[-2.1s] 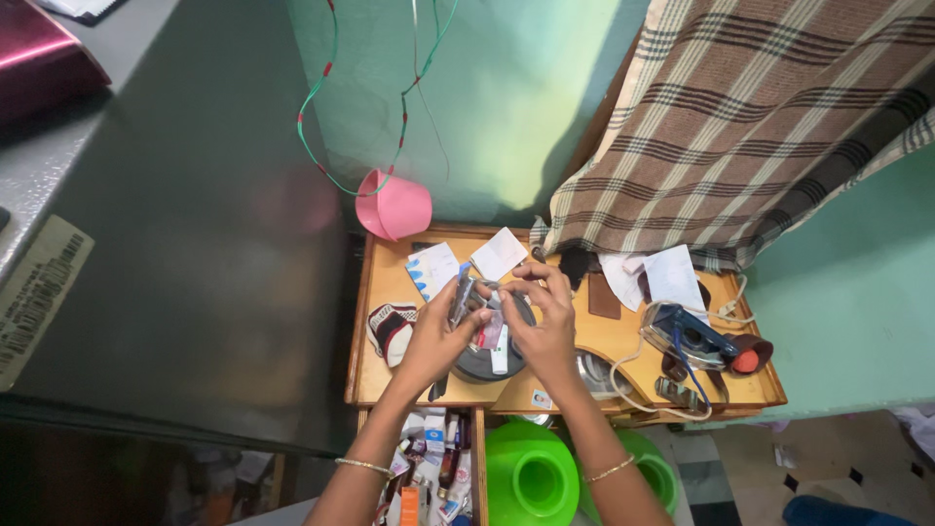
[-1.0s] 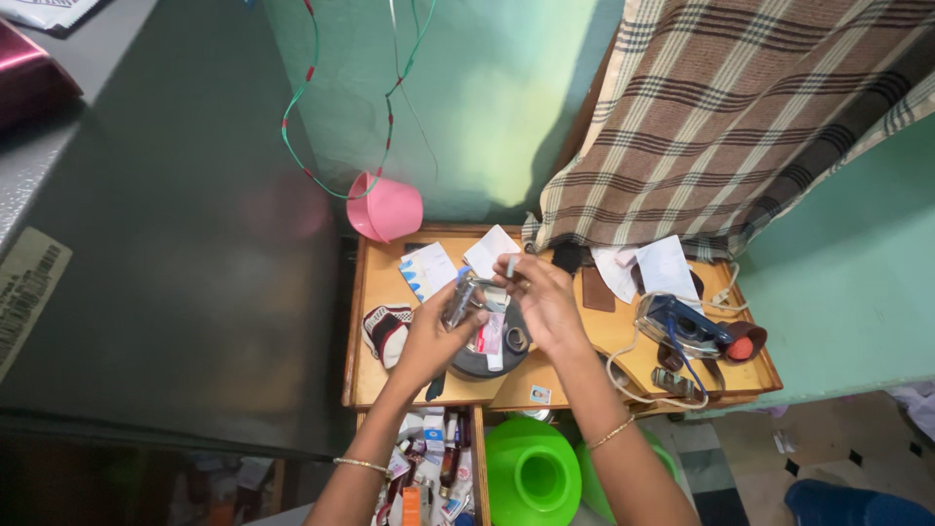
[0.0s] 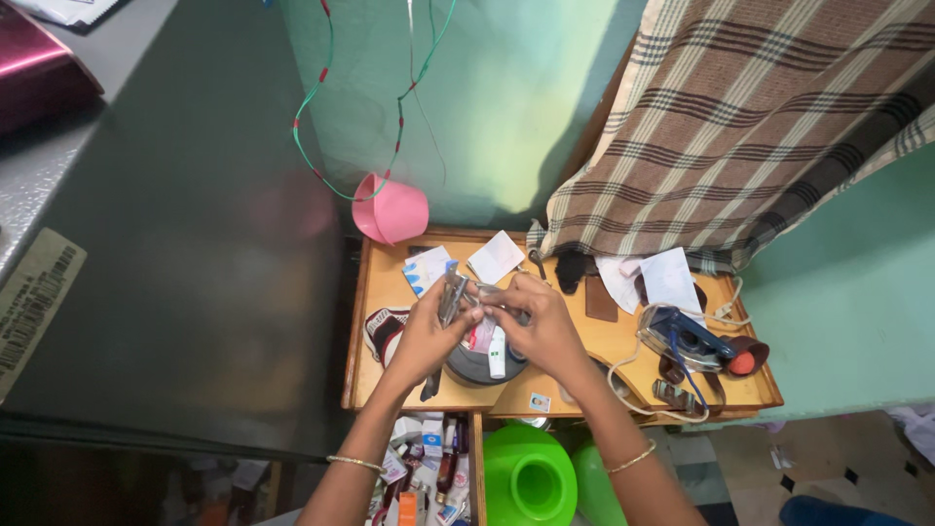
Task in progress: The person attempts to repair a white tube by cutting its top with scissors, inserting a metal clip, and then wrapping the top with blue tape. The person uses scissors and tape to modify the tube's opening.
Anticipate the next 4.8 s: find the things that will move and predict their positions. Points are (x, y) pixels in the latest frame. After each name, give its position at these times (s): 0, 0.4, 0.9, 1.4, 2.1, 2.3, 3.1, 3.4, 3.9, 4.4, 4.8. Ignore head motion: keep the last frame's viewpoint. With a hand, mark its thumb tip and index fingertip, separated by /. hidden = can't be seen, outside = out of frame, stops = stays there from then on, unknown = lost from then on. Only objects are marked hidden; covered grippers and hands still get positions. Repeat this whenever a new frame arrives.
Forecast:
metal stapler with blue ends: (449, 307) (430, 310) (437, 317) (440, 350) (402, 441) (384, 514) outside outside outside outside outside
small red and clear plastic packet: (479, 324) (473, 311) (478, 322) (484, 354) (448, 453) (431, 516) outside outside outside (462, 516) hidden
left hand: (480, 313)/(472, 292) (467, 302)/(459, 285) (473, 309)/(468, 292) (479, 338)/(466, 321) (446, 432)/(432, 403) (432, 504)/(423, 466) outside outside outside outside (430, 477)/(462, 479)
right hand: (489, 313)/(484, 295) (502, 308)/(509, 275) (490, 319)/(491, 297) (507, 317)/(485, 318) (461, 433)/(456, 429) (444, 486)/(444, 478) outside outside outside (456, 507)/(458, 494) (521, 502)/(513, 475)

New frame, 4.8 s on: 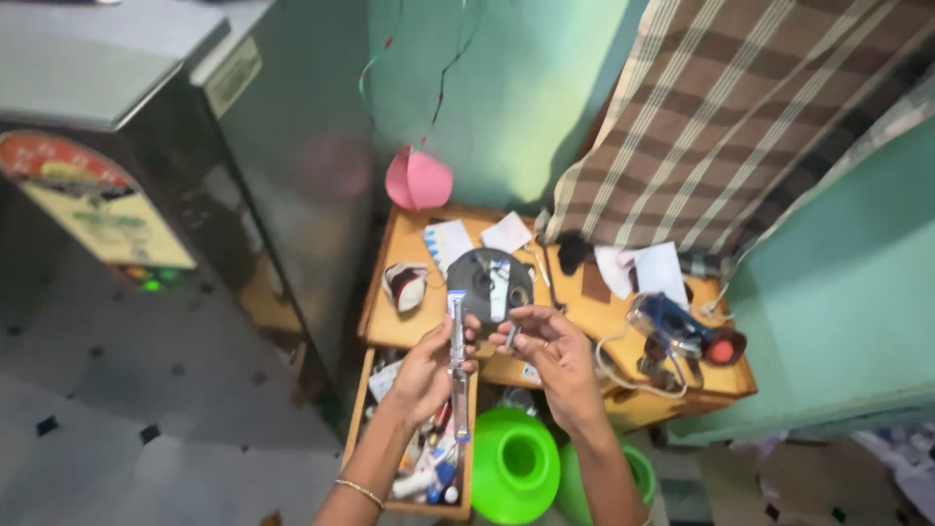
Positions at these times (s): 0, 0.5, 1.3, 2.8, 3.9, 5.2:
metal stapler with blue ends: (459, 362) (523, 249) (508, 209) (467, 229) (503, 187) (501, 180)
black-handled scissors: (494, 278) hidden hidden (499, 267) (549, 235) (544, 223)
small strip of staples: (513, 335) (535, 235) (524, 195) hidden hidden hidden
left hand: (448, 314)/(474, 319) (511, 215)/(533, 211) (492, 174)/(520, 165) (460, 201)/(481, 198) (492, 162)/(521, 159) (486, 155)/(511, 152)
right hand: (520, 339)/(515, 320) (536, 238)/(535, 216) (535, 198)/(533, 180) (495, 273)/(504, 264) (557, 216)/(558, 247) (549, 200)/(548, 230)

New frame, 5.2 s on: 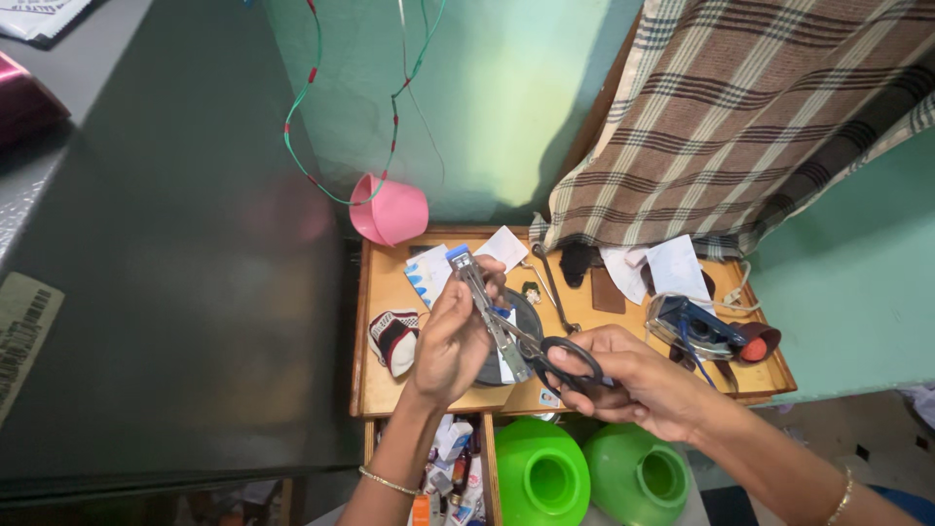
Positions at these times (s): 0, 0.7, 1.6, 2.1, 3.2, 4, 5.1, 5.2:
metal stapler with blue ends: (488, 314) (487, 313) (490, 311) (486, 314) (490, 276) (476, 329) (471, 292) (474, 296)
black-handled scissors: (552, 358) (557, 363) (557, 357) (567, 348) (506, 337) hidden (491, 341) (491, 341)
left hand: (462, 283)/(496, 268) (456, 279)/(488, 263) (461, 283)/(496, 266) (453, 280)/(488, 263) (494, 281)/(500, 268) (452, 291)/(482, 287) (478, 299)/(466, 284) (480, 306)/(465, 293)
right hand: (560, 349)/(563, 386) (562, 363)/(569, 391) (564, 348)/(579, 388) (580, 351)/(587, 376) (500, 337)/(511, 342) (491, 322)/(483, 321) (504, 272)/(503, 259) (510, 281)/(509, 267)

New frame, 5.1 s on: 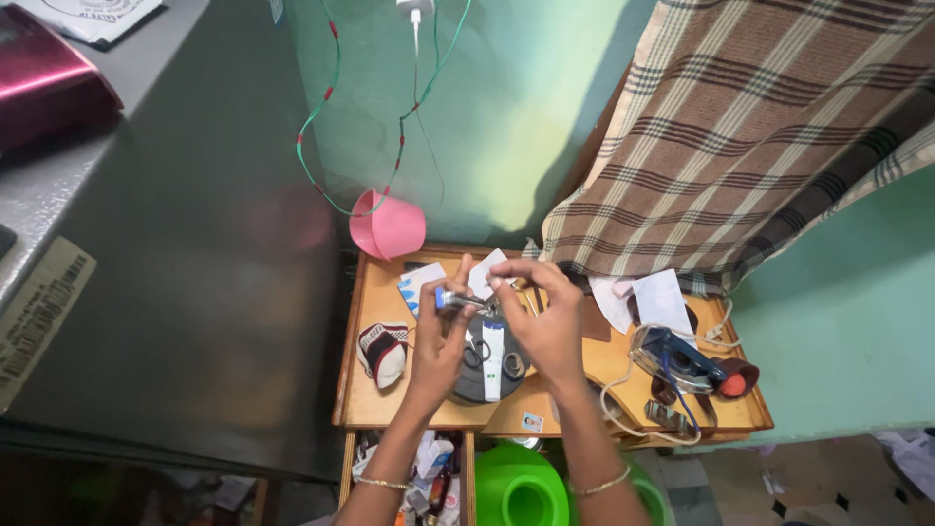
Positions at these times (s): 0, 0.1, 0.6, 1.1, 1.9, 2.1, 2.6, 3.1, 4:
metal stapler with blue ends: (466, 301) (468, 305) (478, 287) (483, 286) (483, 286) (502, 284) (463, 294) (501, 307) (517, 331)
left hand: (472, 308)/(461, 293) (474, 315)/(460, 301) (485, 327)/(463, 321) (483, 325)/(472, 323) (486, 313)/(462, 312) (465, 295)/(445, 288) (464, 298)/(463, 285) (472, 296)/(466, 263) (510, 318)/(490, 271)
right hand: (498, 283)/(497, 271) (503, 292)/(503, 279) (500, 309)/(499, 293) (496, 303)/(497, 285) (516, 313)/(488, 287) (542, 314)/(528, 288) (492, 302)/(471, 273) (528, 337)/(525, 292) (526, 311)/(509, 293)

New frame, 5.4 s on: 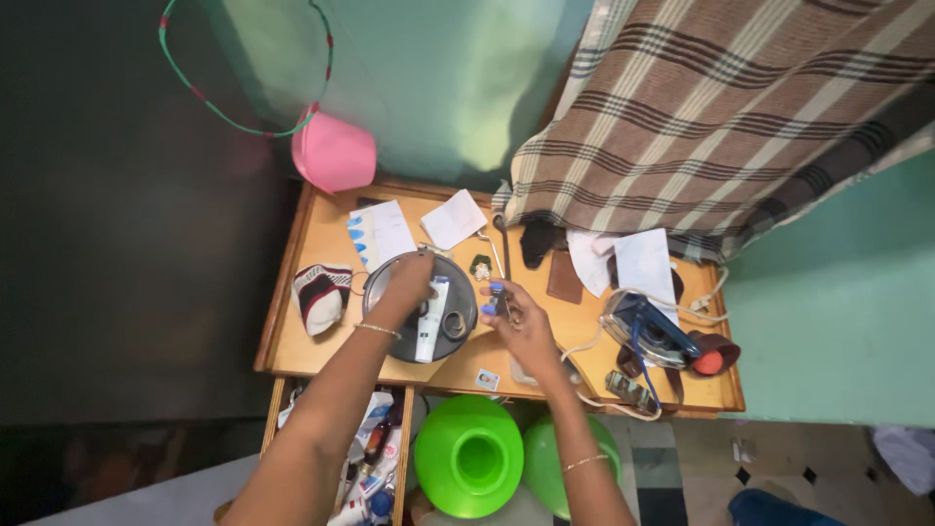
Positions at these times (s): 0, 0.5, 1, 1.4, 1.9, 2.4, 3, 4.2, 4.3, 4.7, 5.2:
metal stapler with blue ends: (498, 304) (445, 371) (461, 334) (503, 321) (440, 333) (424, 345) (416, 329) (425, 342) (426, 341) (423, 335) (438, 330)
white tube with green band: (431, 319) (431, 322) (433, 266) (339, 351) outside outside outside hidden hidden hidden (224, 467)
left hand: (435, 295)/(431, 265) (441, 299)/(429, 265) (437, 220)/(441, 228) (415, 285)/(418, 273) (388, 314)/(382, 298) (398, 318)/(384, 305) (405, 316)/(387, 308) (422, 313)/(410, 287) (428, 312)/(413, 287) (425, 310)/(413, 282) (423, 309)/(393, 283)
right hand: (492, 317)/(491, 281) (431, 351)/(438, 348) (460, 342)/(454, 316) (496, 346)/(477, 275) (458, 360)/(423, 286) (459, 357)/(433, 293) (471, 333)/(437, 284) (464, 334)/(442, 305) (472, 331)/(444, 304) (467, 327)/(440, 300) (473, 344)/(451, 292)

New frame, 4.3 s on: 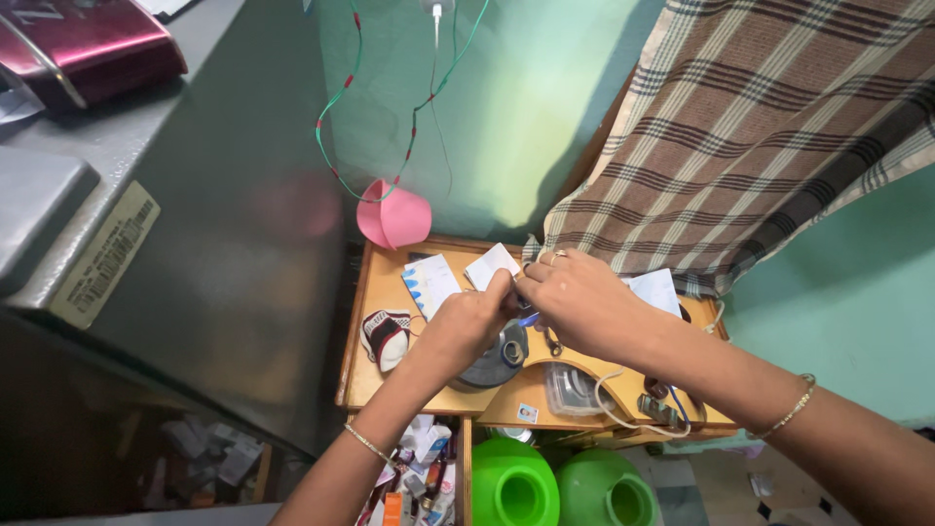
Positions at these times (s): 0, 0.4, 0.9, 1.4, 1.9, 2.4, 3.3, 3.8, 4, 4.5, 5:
metal stapler with blue ends: (529, 314) (524, 312) (536, 307) (532, 312) (526, 309) (527, 294) (495, 342) (495, 342) (495, 342) (495, 342) hidden
white tube with green band: hidden hidden (518, 297) (497, 309) (477, 320) (458, 331) (433, 353) (461, 330) (457, 334) (445, 372) (503, 331)
blue tape roll: (514, 352) (514, 352) (514, 352) (514, 352) (514, 352) (514, 352) (514, 352) (514, 352) (514, 352) (512, 367) (559, 348)
left hand: (512, 311)/(505, 291) (507, 312)/(502, 289) (512, 305)/(496, 285) (516, 308)/(503, 290) (517, 311)/(498, 292) (462, 293)/(458, 282) (449, 287)/(466, 290) (462, 293)/(484, 288) (468, 311)/(475, 307) (459, 338)/(461, 339) (507, 303)/(499, 272)
right hand: (550, 316)/(533, 296) (545, 315)/(528, 295) (551, 325)/(537, 288) (550, 315)/(535, 293) (554, 322)/(531, 295) (526, 313)/(524, 276) (475, 283)/(464, 270) (489, 282)/(491, 281) (499, 279)/(493, 280) (510, 381)/(515, 370) (578, 360)/(573, 358)

